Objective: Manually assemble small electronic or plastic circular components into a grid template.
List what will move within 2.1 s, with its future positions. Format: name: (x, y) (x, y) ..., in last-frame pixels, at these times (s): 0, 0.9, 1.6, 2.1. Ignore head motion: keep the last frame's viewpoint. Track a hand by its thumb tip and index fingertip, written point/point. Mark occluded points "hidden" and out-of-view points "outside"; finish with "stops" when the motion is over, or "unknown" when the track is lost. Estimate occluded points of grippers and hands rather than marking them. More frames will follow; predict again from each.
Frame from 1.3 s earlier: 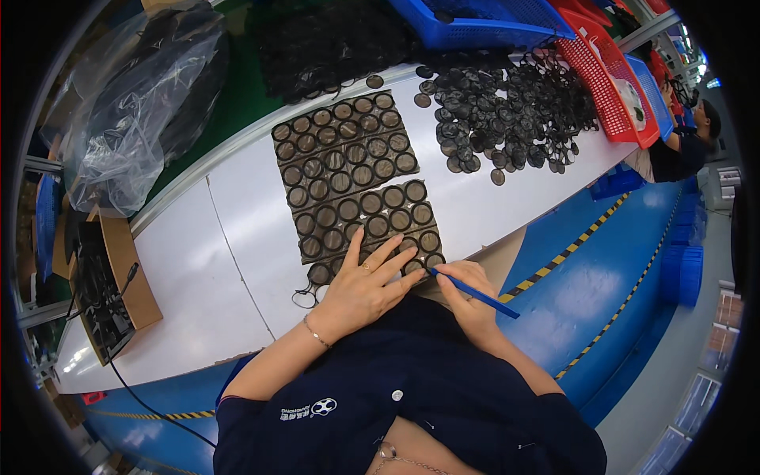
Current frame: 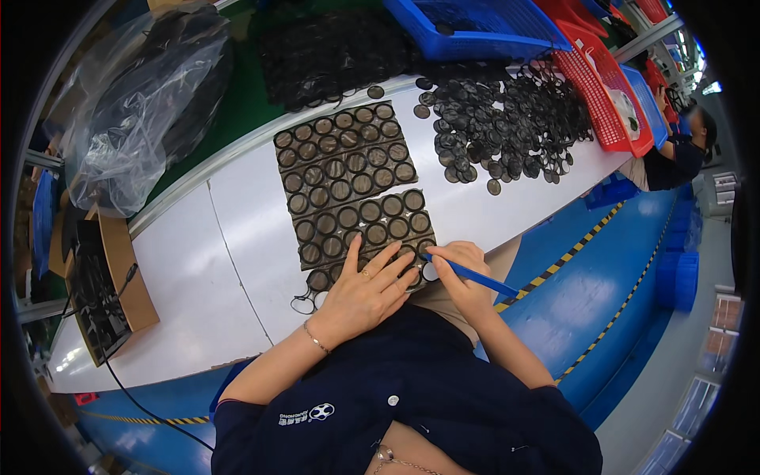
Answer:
blue pen-shaped tool: (471, 275) (476, 255) (467, 281) (467, 238)
right hand: (434, 261)/(430, 251) (439, 243)/(435, 233) (428, 264)/(426, 251) (429, 227)/(425, 218)

